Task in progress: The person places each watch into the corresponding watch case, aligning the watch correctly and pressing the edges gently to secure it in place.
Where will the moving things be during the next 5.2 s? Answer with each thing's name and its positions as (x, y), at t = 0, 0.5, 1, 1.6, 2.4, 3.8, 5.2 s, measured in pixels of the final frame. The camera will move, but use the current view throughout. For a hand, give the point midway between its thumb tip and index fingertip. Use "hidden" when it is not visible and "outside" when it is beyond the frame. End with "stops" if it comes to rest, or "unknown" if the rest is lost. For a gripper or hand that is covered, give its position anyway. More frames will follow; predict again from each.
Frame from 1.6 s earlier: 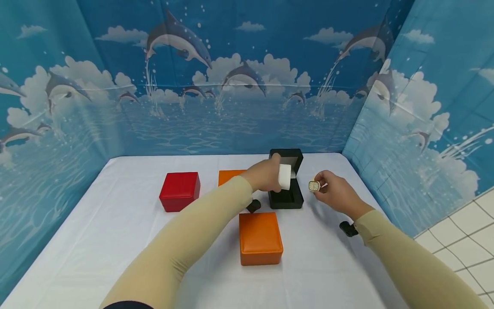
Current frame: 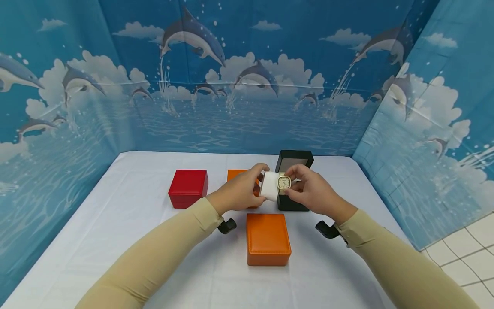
right hand: (293, 185) (290, 183) (289, 181) (286, 180) (288, 179) (285, 182) (282, 182)

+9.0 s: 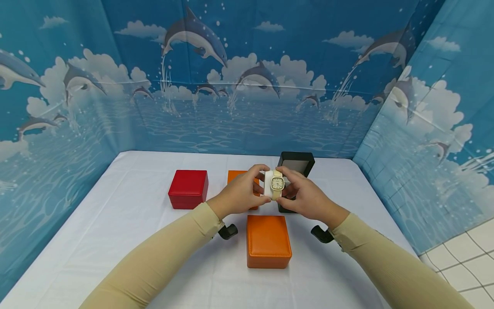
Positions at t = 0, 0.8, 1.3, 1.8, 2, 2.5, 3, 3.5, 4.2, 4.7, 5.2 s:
white watch cushion: (272, 185) (274, 184) (275, 185) (275, 185) (275, 185) (275, 184) (275, 184) (276, 183) (278, 183) (280, 181) (282, 180)
left hand: (277, 185) (279, 185) (280, 186) (280, 186) (280, 185) (280, 185) (281, 184) (282, 185) (283, 183) (285, 181) (287, 180)
right hand: (281, 186) (280, 186) (282, 185) (282, 185) (283, 185) (282, 185) (283, 184) (284, 184) (286, 183) (293, 181) (296, 180)

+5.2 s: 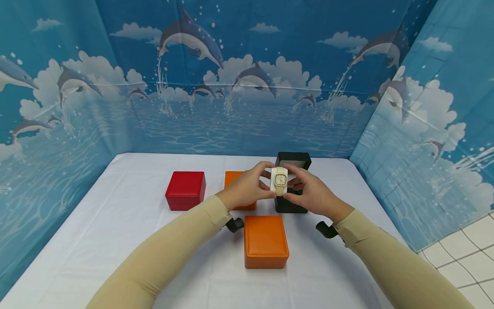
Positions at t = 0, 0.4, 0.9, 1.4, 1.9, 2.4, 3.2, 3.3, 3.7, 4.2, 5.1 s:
cream and gold wristwatch: (280, 180) (282, 178) (286, 175) (290, 172) (291, 178) (292, 182) (293, 186) stops
white watch cushion: (279, 180) (280, 178) (285, 176) (289, 173) (291, 179) (290, 184) (291, 187) stops
left hand: (283, 180) (285, 178) (289, 175) (294, 173) (295, 178) (295, 184) (296, 189) stops
right hand: (292, 180) (293, 178) (298, 175) (303, 173) (302, 178) (301, 184) (301, 188) stops

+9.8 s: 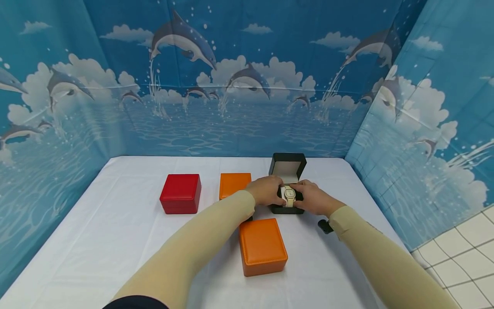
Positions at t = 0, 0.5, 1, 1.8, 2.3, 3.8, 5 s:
left hand: (292, 196) (292, 196) (292, 196) (292, 197) (291, 197) (290, 192) (285, 155)
right hand: (298, 195) (298, 194) (298, 195) (298, 194) (298, 194) (299, 193) (309, 154)

